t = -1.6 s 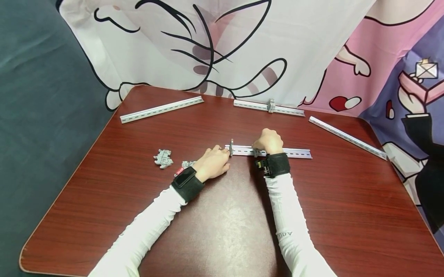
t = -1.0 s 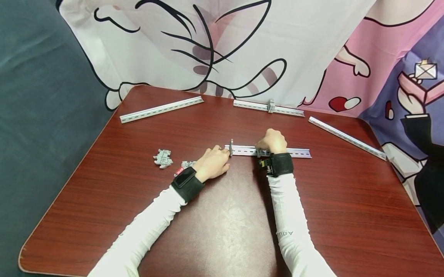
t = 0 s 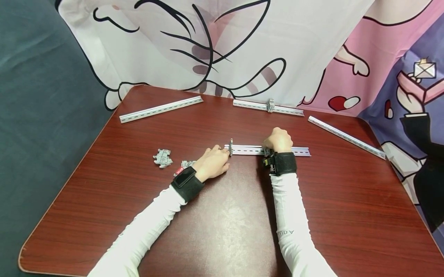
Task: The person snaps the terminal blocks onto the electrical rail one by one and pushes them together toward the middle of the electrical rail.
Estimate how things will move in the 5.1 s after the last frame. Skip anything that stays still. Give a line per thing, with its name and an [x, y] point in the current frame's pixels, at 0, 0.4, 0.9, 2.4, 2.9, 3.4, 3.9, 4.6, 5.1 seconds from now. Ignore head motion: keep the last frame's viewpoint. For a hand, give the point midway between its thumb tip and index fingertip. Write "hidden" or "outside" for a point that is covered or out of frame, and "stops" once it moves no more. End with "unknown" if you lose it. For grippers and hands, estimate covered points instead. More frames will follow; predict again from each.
grey terminal block: [231, 147] [231, 147] [231, 147] [231, 145] [238, 147] [245, 147] [253, 149] [260, 149] [265, 149]
right hand: [264, 143] [264, 143] [267, 142] [226, 147] [232, 146] [240, 147] [248, 145] [257, 144] [261, 143]

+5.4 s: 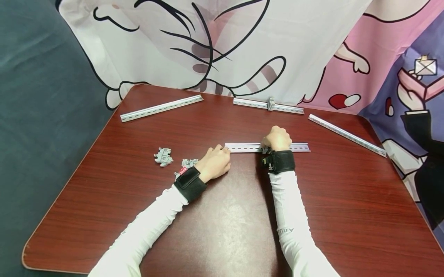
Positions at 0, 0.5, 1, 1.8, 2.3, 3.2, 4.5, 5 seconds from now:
slotted metal rail: [267, 148] [267, 148] [267, 148] [267, 148] [267, 148] [268, 132] [269, 117] [269, 117]
grey terminal block: hidden hidden hidden [268, 145] [269, 145] [269, 129] [271, 116] [270, 115]
grey terminal block: [265, 147] [266, 147] [266, 147] [266, 145] [267, 145] [267, 130] [269, 116] [268, 115]
left hand: [224, 160] [223, 161] [223, 161] [224, 160] [216, 160] [184, 162] stops
right hand: [261, 140] [262, 140] [261, 139] [265, 143] [267, 140] [268, 125] [270, 111] [270, 110]

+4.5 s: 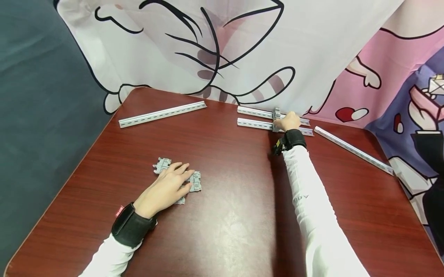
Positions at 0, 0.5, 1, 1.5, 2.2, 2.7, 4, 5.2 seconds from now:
slotted metal rail: [275, 127] [274, 126] [276, 128] [276, 128] [276, 128] [276, 128] [251, 128] [232, 126]
slotted metal rail: [353, 150] [353, 150] [353, 150] [353, 150] [356, 154] [355, 165] [334, 166] [312, 161]
grey terminal block: [276, 125] [276, 125] [276, 125] [276, 125] [276, 125] [276, 125] [251, 125] [231, 123]
grey terminal block: [274, 125] [274, 125] [274, 125] [274, 125] [274, 125] [274, 125] [248, 124] [229, 122]
right hand: [276, 121] [276, 120] [285, 131] [317, 141] [313, 152] [315, 155] [294, 163] [274, 162]

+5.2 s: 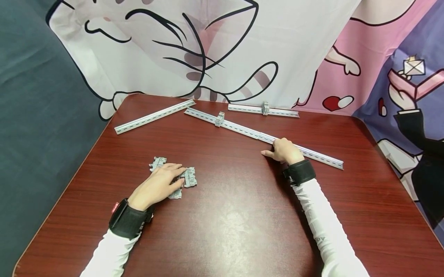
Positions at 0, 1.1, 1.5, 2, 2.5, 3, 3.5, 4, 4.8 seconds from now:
slotted metal rail: [221, 122] [218, 123] [218, 123] [218, 123] [219, 123] [239, 125] [259, 124] [264, 122] [261, 121]
slotted metal rail: [300, 151] [297, 153] [291, 156] [274, 158] [269, 159] [269, 159] [269, 159] [269, 159] [262, 164]
grey terminal block: [220, 119] [217, 119] [217, 119] [217, 119] [218, 120] [238, 121] [259, 121] [263, 119] [261, 118]
grey terminal block: [218, 119] [215, 119] [215, 119] [215, 119] [215, 120] [236, 121] [257, 121] [262, 119] [259, 118]
right hand: [264, 154] [262, 158] [257, 164] [240, 168] [232, 142] [255, 142] [277, 142] [274, 140] [237, 165]

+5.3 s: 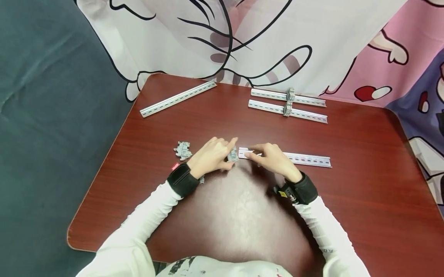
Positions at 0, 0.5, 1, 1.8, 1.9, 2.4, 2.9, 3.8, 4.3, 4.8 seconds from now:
grey terminal block: [233, 155] [247, 151] [242, 149] [242, 149] [243, 149] [243, 150] [243, 151] [256, 151] stops
grey terminal block: hidden hidden [212, 154] [212, 154] [213, 154] [221, 156] [232, 151] [243, 151] stops
left hand: [229, 151] [232, 161] [233, 170] [231, 167] [223, 159] [214, 157] [224, 152] [230, 156] [232, 162] [232, 162]
right hand: [241, 152] [244, 154] [239, 156] [239, 155] [238, 154] [240, 153] [238, 149] [255, 153] [250, 157] [248, 156]

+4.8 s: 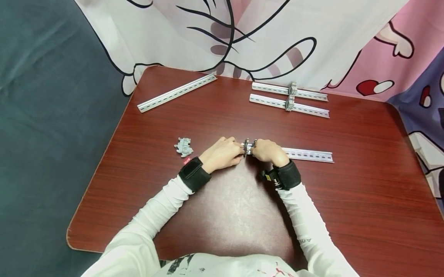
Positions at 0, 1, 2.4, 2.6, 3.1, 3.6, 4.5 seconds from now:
grey terminal block: hidden [212, 168] [303, 155] [302, 154] stops
left hand: [234, 159] [204, 171] [232, 161] [233, 161] stops
right hand: [250, 153] [257, 167] [302, 156] [303, 156] [300, 155] [303, 152] [298, 157]

